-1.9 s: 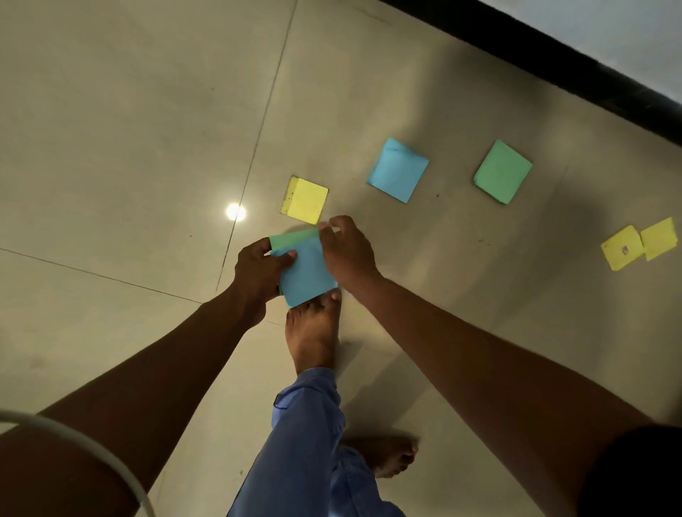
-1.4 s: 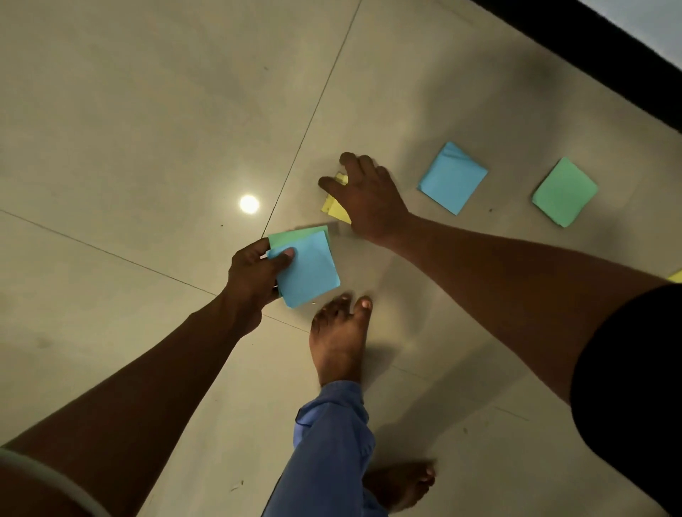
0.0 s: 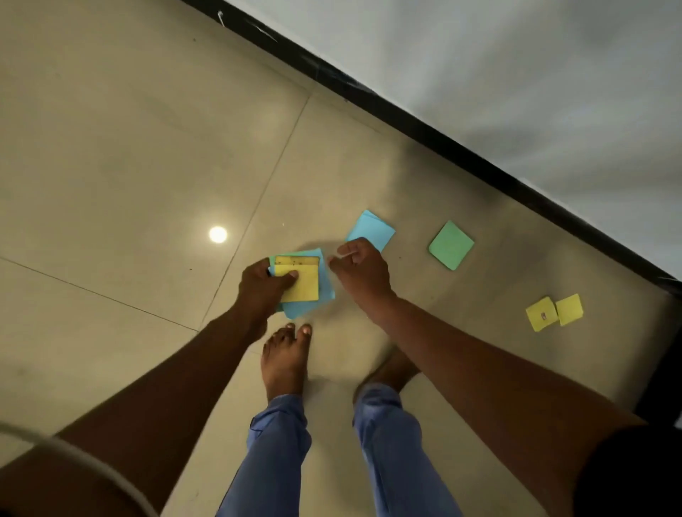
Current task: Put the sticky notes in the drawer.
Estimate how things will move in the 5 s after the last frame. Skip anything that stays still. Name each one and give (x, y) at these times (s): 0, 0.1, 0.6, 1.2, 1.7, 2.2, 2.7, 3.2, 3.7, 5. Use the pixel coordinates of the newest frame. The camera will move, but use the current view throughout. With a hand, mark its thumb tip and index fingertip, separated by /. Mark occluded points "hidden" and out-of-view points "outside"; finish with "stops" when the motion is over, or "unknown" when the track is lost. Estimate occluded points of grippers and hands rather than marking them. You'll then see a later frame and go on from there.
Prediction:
stack of blue and green sticky notes: (303, 282) (300, 281) (303, 307) (315, 305) (347, 295) (364, 287) (374, 288) (380, 293) (386, 296) (403, 329)
yellow sticky note pad with smudged edge: (297, 279) (295, 278) (297, 307) (308, 307) (341, 299) (359, 289) (371, 291) (377, 295) (384, 297) (400, 334)
blue sticky note pad: (371, 231) (371, 231) (368, 234) (362, 248) (373, 271) (380, 275) (391, 279) (397, 283) (404, 291) hidden
green sticky note pad: (451, 245) (451, 245) (451, 245) (451, 245) (451, 245) (451, 245) (452, 244) (444, 246) (442, 261) hidden
left hand: (297, 276)/(295, 265) (294, 276)/(290, 265) (295, 302)/(294, 293) (307, 304)/(307, 294) (339, 298)/(346, 281) (360, 288)/(359, 273) (374, 290)/(373, 273) (379, 291)/(377, 277) (382, 294)/(387, 281) (396, 333)/(411, 318)
right hand: (330, 258)/(340, 255) (351, 256)/(357, 247) (374, 237)/(389, 213) (372, 251)/(372, 240) (378, 301)/(373, 286) (386, 301)/(379, 292) (448, 263)/(463, 247) (448, 257)/(470, 232) (458, 266)/(459, 254) (429, 344)/(419, 330)

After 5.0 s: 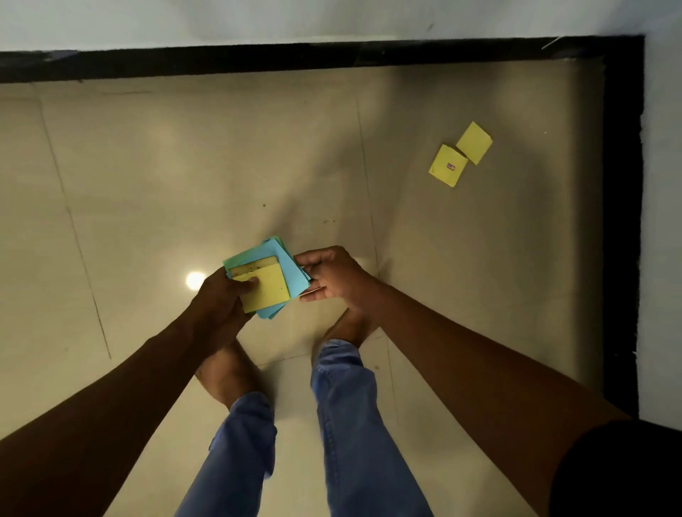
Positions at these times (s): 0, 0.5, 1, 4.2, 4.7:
stack of blue and green sticky notes: (269, 277) (317, 246) (357, 219) (350, 241) (331, 242)
yellow sticky note pad with smudged edge: (262, 285) (312, 251) (352, 223) hidden hidden
yellow sticky note pad with small sticker: (449, 165) (449, 165) (446, 159) (342, 243) (321, 243)
plain yellow sticky note pad: (474, 143) (474, 143) (474, 143) (461, 158) (397, 186)
right hand: (308, 273)/(290, 266) (434, 215)/(434, 202) (449, 177)/(457, 143) (477, 154)/(478, 148) (415, 190)/(414, 180)

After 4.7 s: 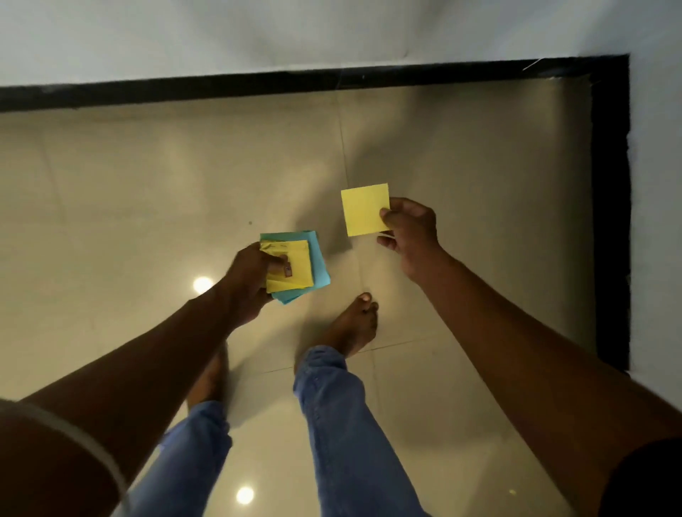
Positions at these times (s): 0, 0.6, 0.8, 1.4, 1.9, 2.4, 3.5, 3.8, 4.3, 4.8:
stack of blue and green sticky notes: (295, 265) (238, 276) hidden hidden hidden hidden hidden hidden hidden hidden
plain yellow sticky note pad: (365, 209) (217, 265) hidden hidden hidden hidden hidden hidden hidden hidden
left hand: (291, 270)/(297, 248) (150, 223)/(245, 225) unknown
right hand: (382, 214)/(380, 203) (265, 281)/(305, 248) unknown

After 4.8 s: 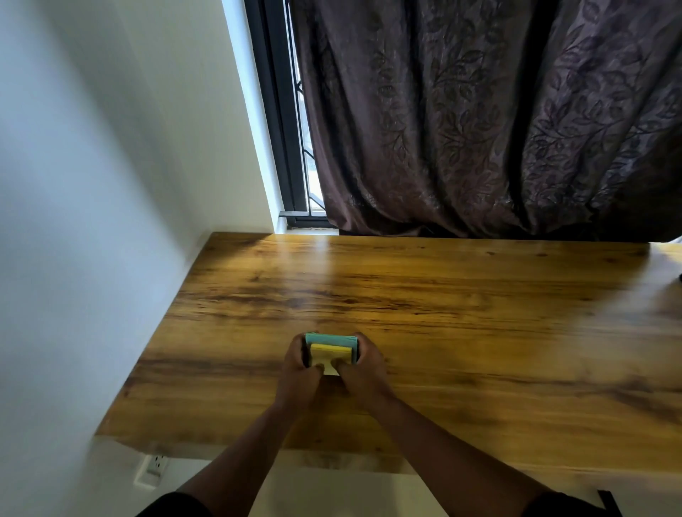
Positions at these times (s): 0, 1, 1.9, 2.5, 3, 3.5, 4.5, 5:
stack of blue and green sticky notes: (331, 351) (331, 373) (330, 379) stops
plain yellow sticky note pad: (330, 358) (331, 379) stops
wooden desk drawer: (330, 459) (330, 459) (330, 459) (282, 452) (291, 458) (298, 487) outside outside
left hand: (317, 373)/(318, 338) (319, 373)/(308, 358) (294, 492)/(301, 512) (246, 460)/(263, 452) (238, 469)/(264, 460) outside outside outside
right hand: (335, 364)/(352, 333) (333, 377)/(352, 354) (304, 463)/(320, 483) (359, 484)/(357, 468) (368, 498)/(365, 479) outside outside outside

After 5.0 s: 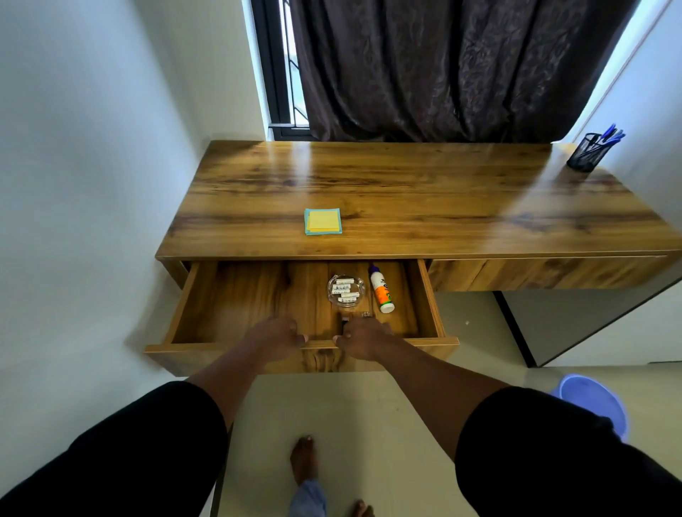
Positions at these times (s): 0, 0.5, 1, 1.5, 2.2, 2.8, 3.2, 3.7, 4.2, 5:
stack of blue and green sticky notes: (323, 222) (323, 222) (323, 222) (323, 222) (323, 222) (323, 222) (323, 222) (322, 221) (322, 232) (321, 238)
plain yellow sticky note pad: (324, 221) (324, 221) (324, 221) (324, 221) (324, 221) (324, 221) (324, 221) (323, 222) (322, 235) (323, 242)
wooden desk drawer: (304, 314) (304, 321) (300, 336) (301, 349) (301, 361) (309, 368) stops
left hand: (306, 336)/(294, 340) (306, 354)/(294, 358) (300, 373)/(285, 388) (300, 386)/(285, 403) (298, 417)/(284, 439) (306, 331)/(302, 344) (302, 235)/(295, 235) (315, 226)/(307, 223) (312, 240)/(302, 231) (307, 242)/(294, 239)
right hand: (333, 338)/(347, 343) (343, 357)/(346, 350) (333, 380)/(351, 388) (336, 395)/(354, 411) (339, 425)/(359, 440) (327, 341)/(332, 351) (332, 234)/(342, 232) (327, 214)/(342, 211) (323, 230)/(341, 224) (328, 237)/(346, 237)

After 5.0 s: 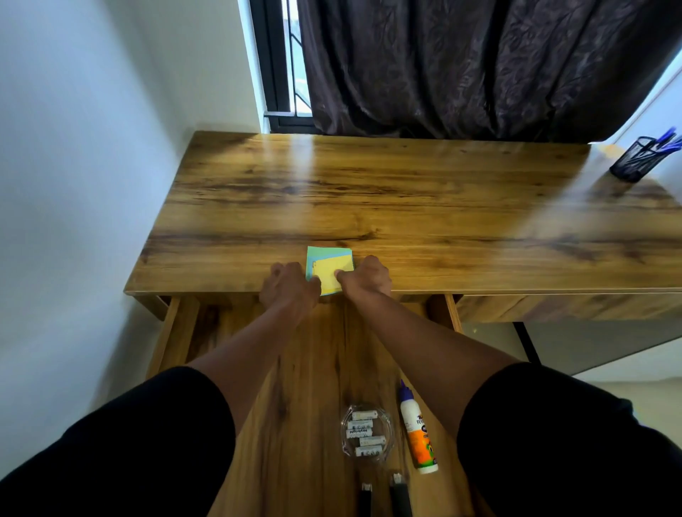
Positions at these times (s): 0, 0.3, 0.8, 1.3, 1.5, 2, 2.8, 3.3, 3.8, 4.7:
stack of blue and green sticky notes: (329, 269) (328, 265) (327, 263) (327, 262) (326, 254) (322, 233) (320, 243) (322, 257) (326, 335) (299, 485)
plain yellow sticky note pad: (332, 274) (330, 269) (329, 268) (330, 267) (329, 259) (323, 243) (320, 249) (323, 263) (326, 345) (301, 495)
left hand: (313, 275)/(297, 268) (319, 276)/(301, 263) (320, 277)/(302, 264) (321, 278)/(302, 263) (320, 268)/(292, 251) (305, 245)/(294, 222) (308, 252)/(299, 236) (306, 262)/(292, 247) (311, 343)/(295, 332) (282, 497)/(268, 477)
right hand: (339, 270)/(360, 267) (339, 267)/(357, 260) (333, 262)/(353, 258) (328, 262)/(349, 254) (332, 256)/(344, 245) (325, 242)/(341, 234) (326, 252)/(344, 234) (323, 266)/(346, 248) (329, 343)/(351, 323) (306, 493)/(328, 445)

